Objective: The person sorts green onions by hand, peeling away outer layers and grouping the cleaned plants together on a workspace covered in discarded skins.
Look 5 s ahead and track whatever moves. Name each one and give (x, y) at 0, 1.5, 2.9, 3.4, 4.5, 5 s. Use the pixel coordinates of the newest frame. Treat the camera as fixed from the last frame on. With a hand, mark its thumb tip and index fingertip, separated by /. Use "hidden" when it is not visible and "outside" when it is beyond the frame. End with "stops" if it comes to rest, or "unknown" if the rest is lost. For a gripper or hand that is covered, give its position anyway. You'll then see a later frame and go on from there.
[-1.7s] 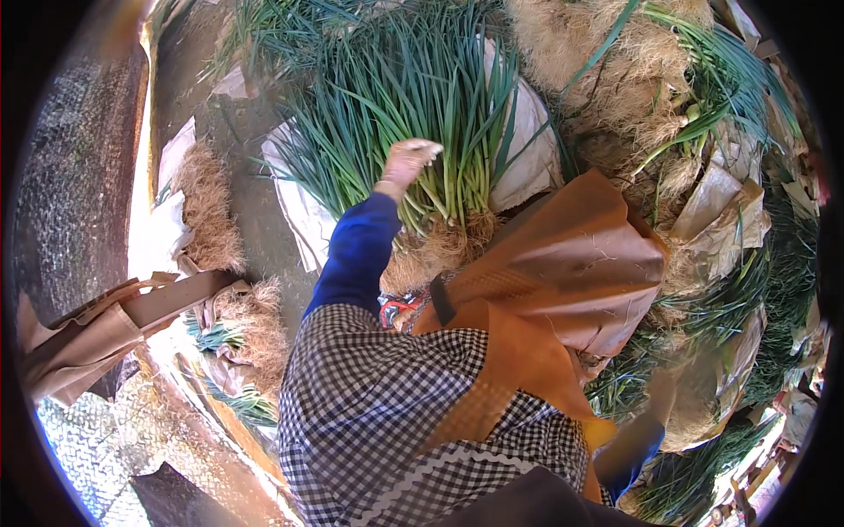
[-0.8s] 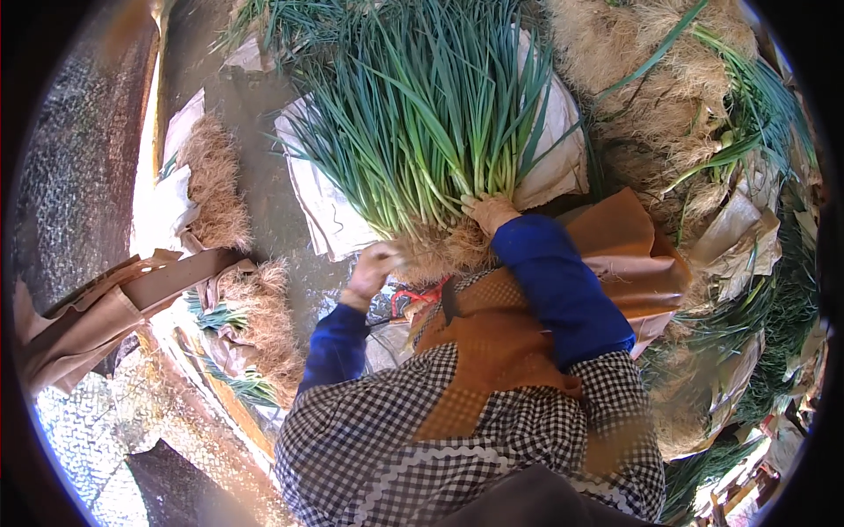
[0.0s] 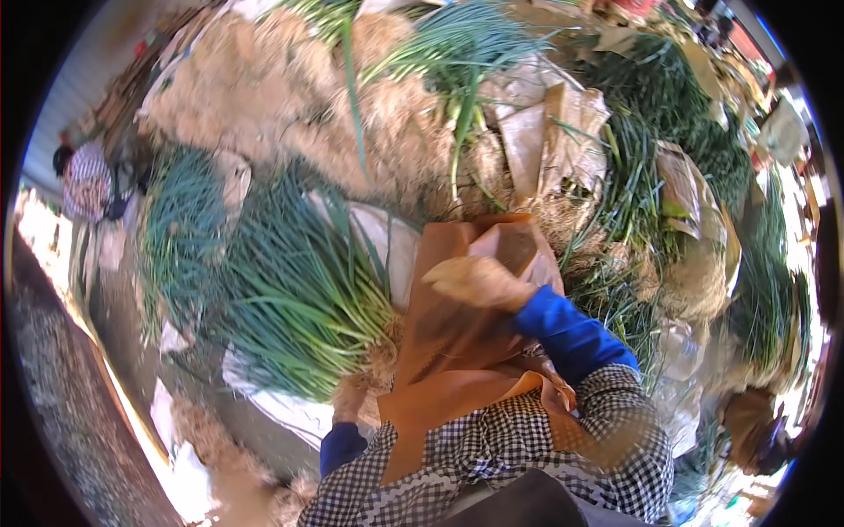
bunch of green onions: hidden (625, 237) (614, 296) (614, 303) (647, 236) (576, 210)
left hand: (364, 381)/(360, 372) (562, 220)/(547, 211) (574, 351)/(577, 347) (581, 329)/(586, 339) (604, 263)/(606, 275) (578, 276)/(577, 273)
right hand: (445, 286)/(433, 275) (590, 277)/(608, 250) (604, 311)/(599, 327) (608, 344)/(599, 350) (578, 398)/(583, 407) (614, 266)/(607, 267)

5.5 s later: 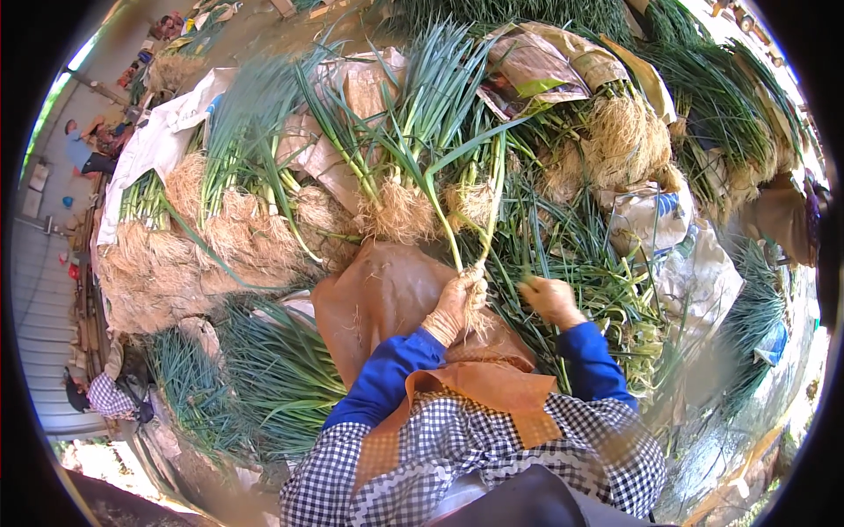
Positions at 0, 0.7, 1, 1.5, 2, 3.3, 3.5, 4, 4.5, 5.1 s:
bunch of green onions: (464, 211) (467, 216) (464, 213) (414, 179) (411, 225) (466, 220) (475, 215) (468, 219) (477, 211) (481, 208)
left hand: (477, 272)/(478, 274) (491, 275)/(489, 274) (481, 270)/(485, 271) (410, 251)/(429, 244) (485, 274)/(496, 276) (481, 275)/(488, 273) (491, 275)/(493, 272) (505, 281)/(499, 277) (493, 275)/(493, 268) (486, 274)/(497, 272)
right hand: (519, 287)/(530, 285) (499, 265)/(504, 249) (491, 291)/(489, 298) (518, 199)/(530, 202) (520, 232)/(508, 237) (498, 300)/(500, 312) (560, 350)/(573, 345) (508, 236)/(519, 241) (547, 248)/(540, 249) (523, 224)/(513, 236)

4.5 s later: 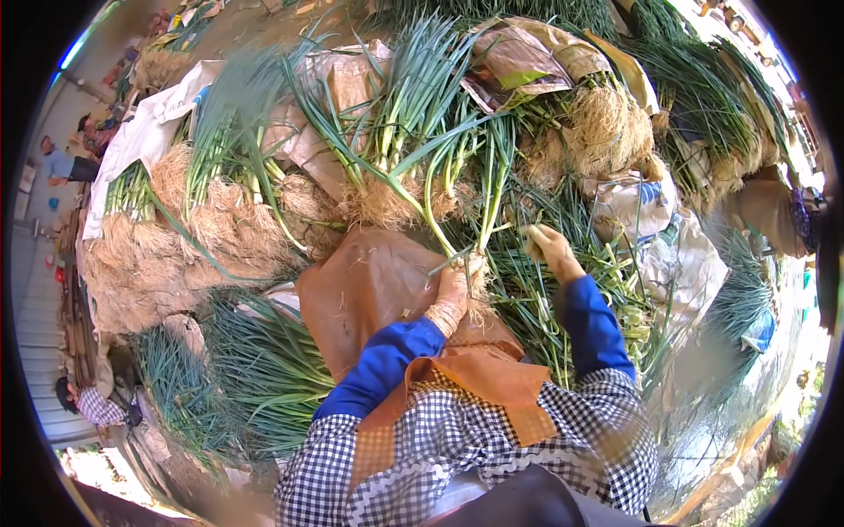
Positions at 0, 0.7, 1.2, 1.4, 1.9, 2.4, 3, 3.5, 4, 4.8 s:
bunch of green onions: (462, 198) (465, 195) (465, 194) (458, 193) (458, 189) (456, 194) (457, 193) (453, 194) (440, 194) (399, 187)
left hand: (478, 260)/(478, 254) (472, 260)/(483, 258) (469, 254)/(478, 258) (466, 255)/(476, 254) (469, 256)/(478, 255) (472, 257)/(477, 252) (463, 253)/(474, 249) (460, 252)/(471, 250) (463, 249)/(470, 245) (455, 244)/(455, 243)
right hand: (532, 233)/(525, 235) (507, 210)/(498, 223) (501, 212)/(493, 219) (491, 216)/(486, 221) (498, 189)/(495, 198) (532, 267)/(541, 260) (483, 223)/(474, 233) (479, 247)/(482, 234) (538, 340)/(540, 333) (472, 226)/(470, 223)

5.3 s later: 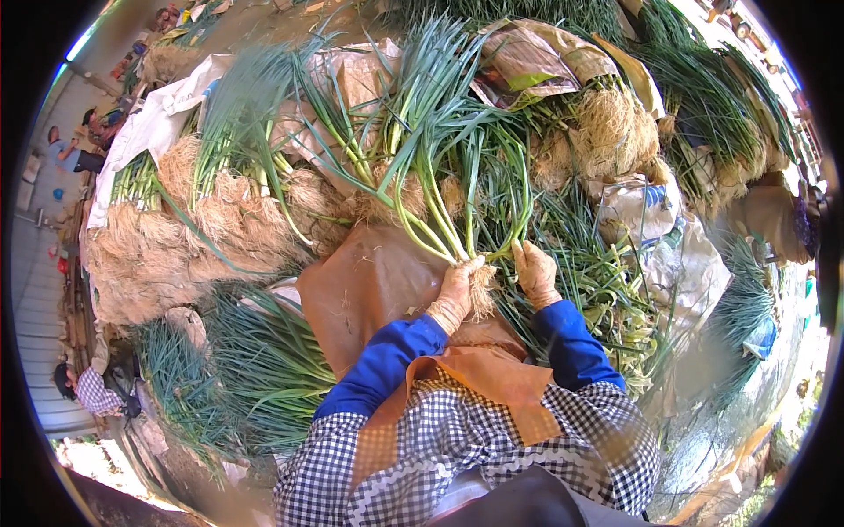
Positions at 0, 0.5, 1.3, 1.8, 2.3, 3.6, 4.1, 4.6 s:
bunch of green onions: (446, 195) (450, 195) (444, 196) (442, 197) (447, 196) (440, 200) (442, 184) (458, 180)
left hand: (482, 259)/(483, 257) (466, 255)/(477, 253) (478, 267)/(481, 257) (471, 263)/(474, 257) (485, 270)/(486, 258) (483, 267)/(484, 264) (507, 256)/(502, 249) (492, 254)/(496, 255)
right hand: (515, 242)/(518, 251) (552, 315)/(560, 307) (528, 213)/(504, 222) (506, 308)/(516, 303) (476, 225)/(475, 227) (490, 242)/(506, 242) (489, 214)/(484, 223) (502, 215)/(494, 228)

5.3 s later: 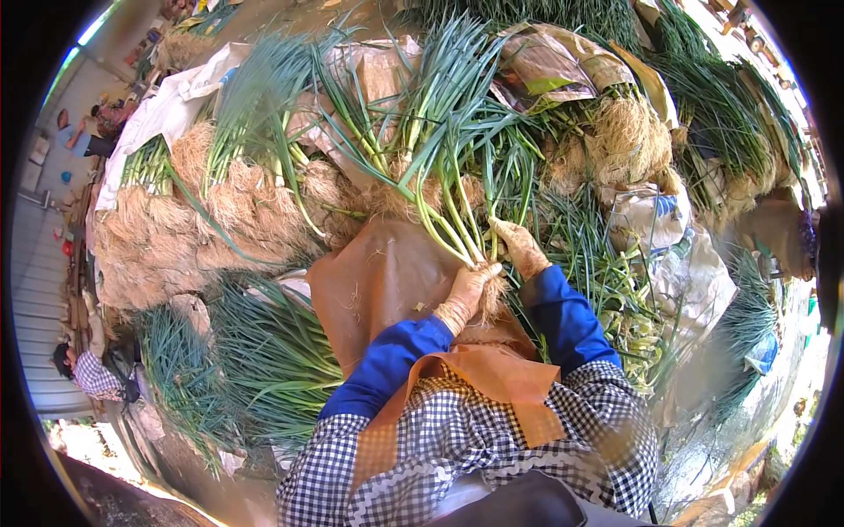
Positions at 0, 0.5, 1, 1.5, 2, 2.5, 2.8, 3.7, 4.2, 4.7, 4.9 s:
bunch of green onions: (455, 200) (459, 197) (462, 197) (459, 191) (453, 192) (455, 196) (456, 199) (442, 192) (420, 194) (413, 200) (404, 191)
left hand: (495, 266)/(495, 258) (491, 265)/(492, 262) (494, 265)/(495, 256) (481, 264)/(486, 256) (463, 268)/(467, 262) (475, 273)/(476, 264) (472, 275)/(477, 268) (439, 265)/(457, 256) (450, 270)/(460, 268) (433, 269)/(448, 264) (420, 267)/(439, 260)
right hand: (496, 222)/(488, 236) (500, 256)/(507, 261) (501, 254)/(511, 245) (518, 269)/(514, 265) (531, 300)/(537, 295) (479, 262)/(489, 270) (499, 322)/(516, 325) (524, 322)/(531, 315) (443, 248)/(444, 238) (447, 276)/(453, 277) (505, 312)/(510, 320)

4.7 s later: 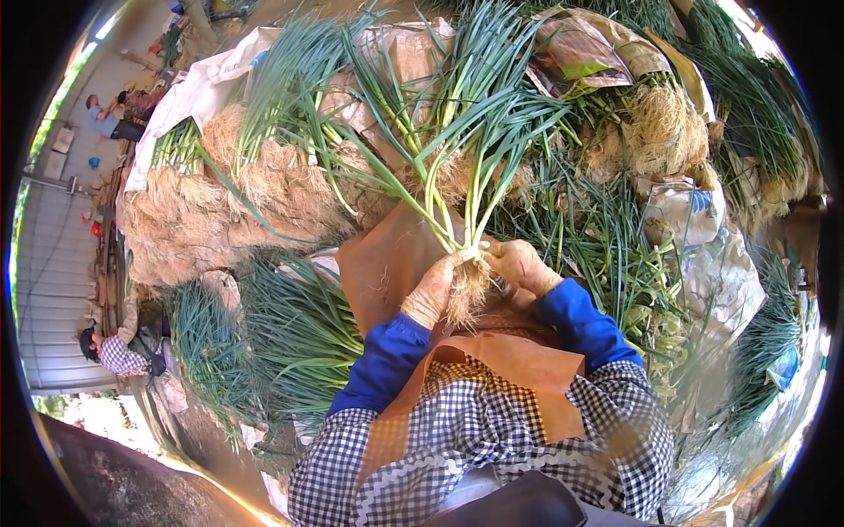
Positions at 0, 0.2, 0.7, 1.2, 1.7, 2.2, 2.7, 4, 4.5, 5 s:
bunch of green onions: (446, 182) (436, 173) (179, 81) (332, 150) (428, 180) (442, 173) (433, 173) (443, 177) (440, 168) (437, 177)
left hand: (464, 252)/(480, 247) (451, 249)/(470, 243) (99, 189)/(122, 145) (417, 200)/(432, 189) (517, 244)/(509, 234) (511, 233)/(507, 227) (499, 231)/(496, 223) (502, 237)/(499, 226) (491, 234)/(497, 230) (484, 235)/(491, 228)
right hand: (478, 260)/(485, 262) (534, 300)/(539, 308) (484, 160)/(494, 162) (485, 187)/(478, 188) (507, 183)/(526, 184) (589, 276)/(597, 270) (506, 223)/(513, 231) (505, 270)/(516, 270) (499, 198)/(489, 199) (533, 277)/(535, 279)

